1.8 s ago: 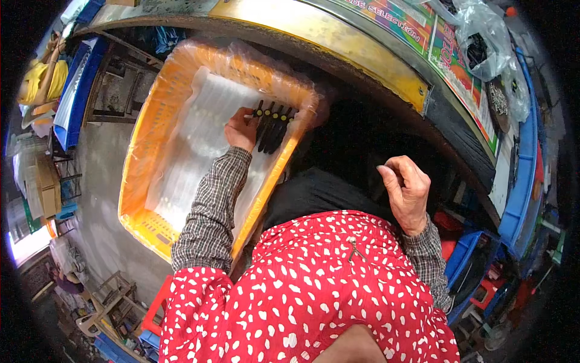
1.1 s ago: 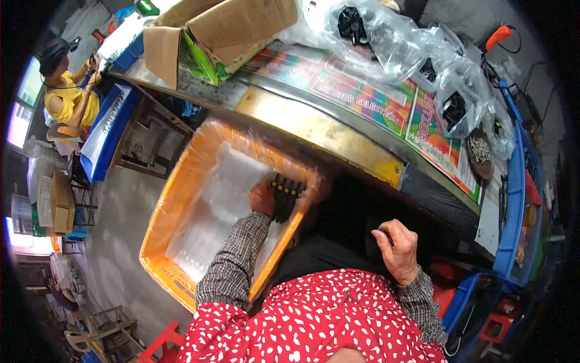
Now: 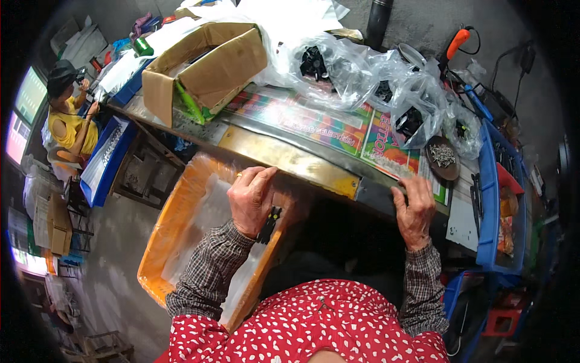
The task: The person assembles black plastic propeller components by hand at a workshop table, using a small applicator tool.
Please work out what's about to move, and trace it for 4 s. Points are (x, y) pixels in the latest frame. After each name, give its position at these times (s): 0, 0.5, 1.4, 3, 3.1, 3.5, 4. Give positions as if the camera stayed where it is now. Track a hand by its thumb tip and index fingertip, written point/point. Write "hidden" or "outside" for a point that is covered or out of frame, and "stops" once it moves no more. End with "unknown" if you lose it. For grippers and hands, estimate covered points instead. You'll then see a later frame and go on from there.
bundle of black plastic parts: hidden hidden (211, 43) (209, 56) stops
left hand: (269, 178)/(273, 169) (291, 148)/(297, 135) (296, 156)/(300, 136) (210, 72)/(204, 63) (210, 73)/(204, 63) (210, 75)/(202, 68) (210, 76)/(202, 68)
right hand: (395, 190)/(405, 182) (388, 213)/(398, 202) (385, 215)/(397, 209) (358, 192)/(371, 188) stops

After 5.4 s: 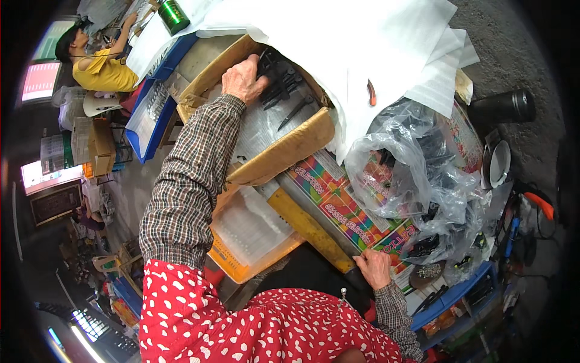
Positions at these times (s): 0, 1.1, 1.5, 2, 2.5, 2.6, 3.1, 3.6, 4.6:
bundle of black plastic parts: (266, 65) (252, 62) (244, 60) (223, 56) (301, 153) (327, 178) (348, 190) (355, 199) (345, 195)
left hand: (262, 79)/(254, 61) (255, 77)/(246, 66) (249, 71)/(238, 60) (241, 62)/(229, 57) (321, 166)/(314, 159) (340, 191)/(335, 178) (351, 203)/(341, 193) (360, 214)/(354, 199) (340, 218)/(333, 201)
right hand: (356, 258)/(366, 261) (357, 258)/(367, 261) (357, 257)/(368, 261) (357, 257)/(368, 261) (357, 245)/(367, 233) (352, 233)/(363, 212) (346, 197)/(340, 191) (351, 198)/(342, 191) (340, 178)/(338, 182)

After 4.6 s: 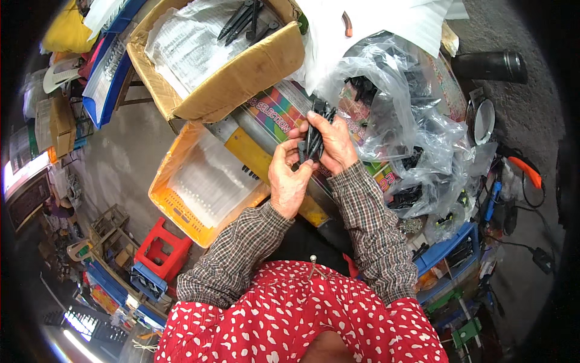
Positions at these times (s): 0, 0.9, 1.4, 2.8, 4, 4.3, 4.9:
bundle of black plastic parts: (314, 134) (283, 129) (285, 130) (296, 127) stops
bundle of black plastic parts: (242, 21) (242, 21) (242, 21) (242, 21) (242, 21) (242, 21) (251, 11)
left hand: (310, 161)/(301, 142) (284, 143)/(279, 138) (280, 135)/(277, 134) (232, 31)/(223, 22) (224, 13)/(218, 8) (210, 9)/(206, 8) (252, 19)/(240, 8)
right hand: (309, 114)/(306, 119) (291, 129)/(296, 123) (293, 128)/(294, 121) (303, 142)/(303, 115) (307, 135)/(311, 112) (308, 136)/(311, 113) unknown

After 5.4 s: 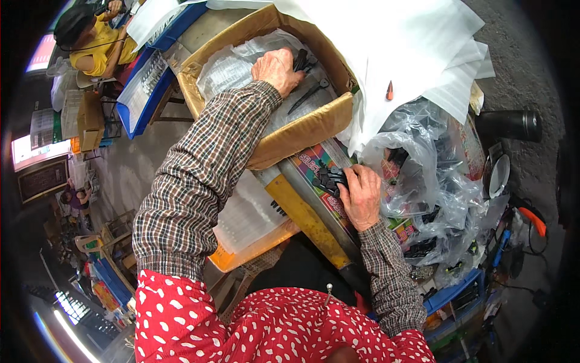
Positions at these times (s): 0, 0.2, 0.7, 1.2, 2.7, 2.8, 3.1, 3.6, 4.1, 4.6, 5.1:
bundle of black plastic parts: (301, 63) (305, 64) (308, 68) (283, 49) (309, 85) (309, 85) (298, 71) (275, 76) (338, 177) (339, 211) (336, 206)
left hand: (301, 75)/(284, 64) (302, 77)/(287, 67) (305, 79)/(293, 67) (291, 56)/(282, 53) (309, 91)/(301, 79) (307, 93)/(301, 80) (302, 81)/(294, 72) (273, 44)/(281, 53) (342, 159)/(353, 159) (340, 201)/(351, 197) (334, 207)/(331, 205)

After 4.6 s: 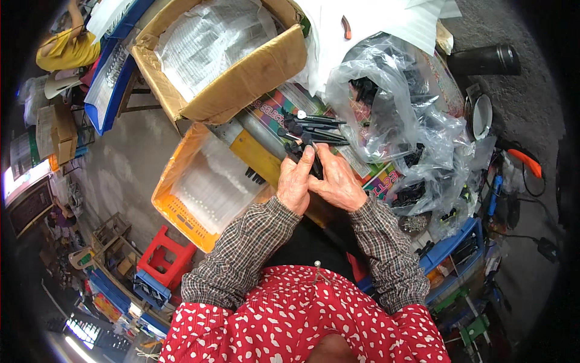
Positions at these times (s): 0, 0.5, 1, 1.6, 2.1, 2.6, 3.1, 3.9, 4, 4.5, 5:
bundle of black plastic parts: (306, 154) (306, 155) (310, 137) (309, 127) stops
thin white foam sheet: (215, 44) (215, 44) (215, 44) (220, 29) (228, 16) (244, 44) (241, 91) (290, 83) (318, 90) (404, 102) (474, 76)
left hand: (307, 146)/(320, 143) (305, 158)/(302, 157) (300, 156)/(298, 154) (235, 54)/(218, 51) (196, 44)/(190, 40) (181, 118)/(178, 113) (193, 156)/(188, 150) (272, 150)/(273, 139) (313, 148)/(322, 131) (391, 156)/(398, 138) (373, 127)/(386, 108)
right hand: (307, 176)/(312, 149) (320, 161)/(323, 155) (331, 144)/(330, 136) (328, 147)/(332, 124) (322, 115)/(322, 96) (321, 87)/(333, 68) (315, 76)/(318, 77) (360, 125)/(361, 112) (354, 147)/(357, 126) (414, 136)/(430, 106) (473, 94)/(484, 82)

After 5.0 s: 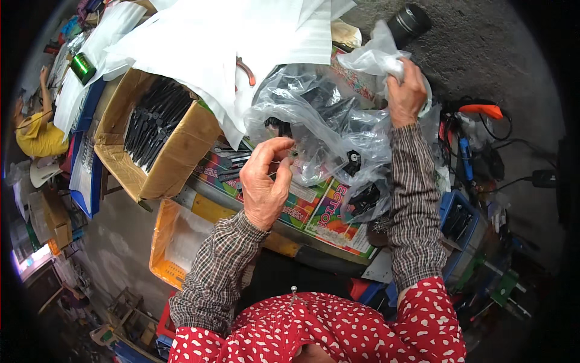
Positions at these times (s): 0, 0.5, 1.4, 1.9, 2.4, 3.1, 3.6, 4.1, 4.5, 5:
left hand: (285, 160)/(289, 139) (268, 143)/(267, 115) (143, 144)/(144, 136) (177, 124)/(160, 94) (177, 122)/(165, 90) (179, 120)/(168, 100) (177, 114)/(166, 98) stops
right hand: (390, 76)/(395, 58) (320, 54)/(320, 45) (338, 44)/(346, 33) (347, 55)/(356, 43) (334, 64)/(339, 53) (339, 78)/(340, 68) (337, 85)/(337, 77) (335, 92)/(334, 85) (335, 97)/(335, 91) outside/(399, 339)

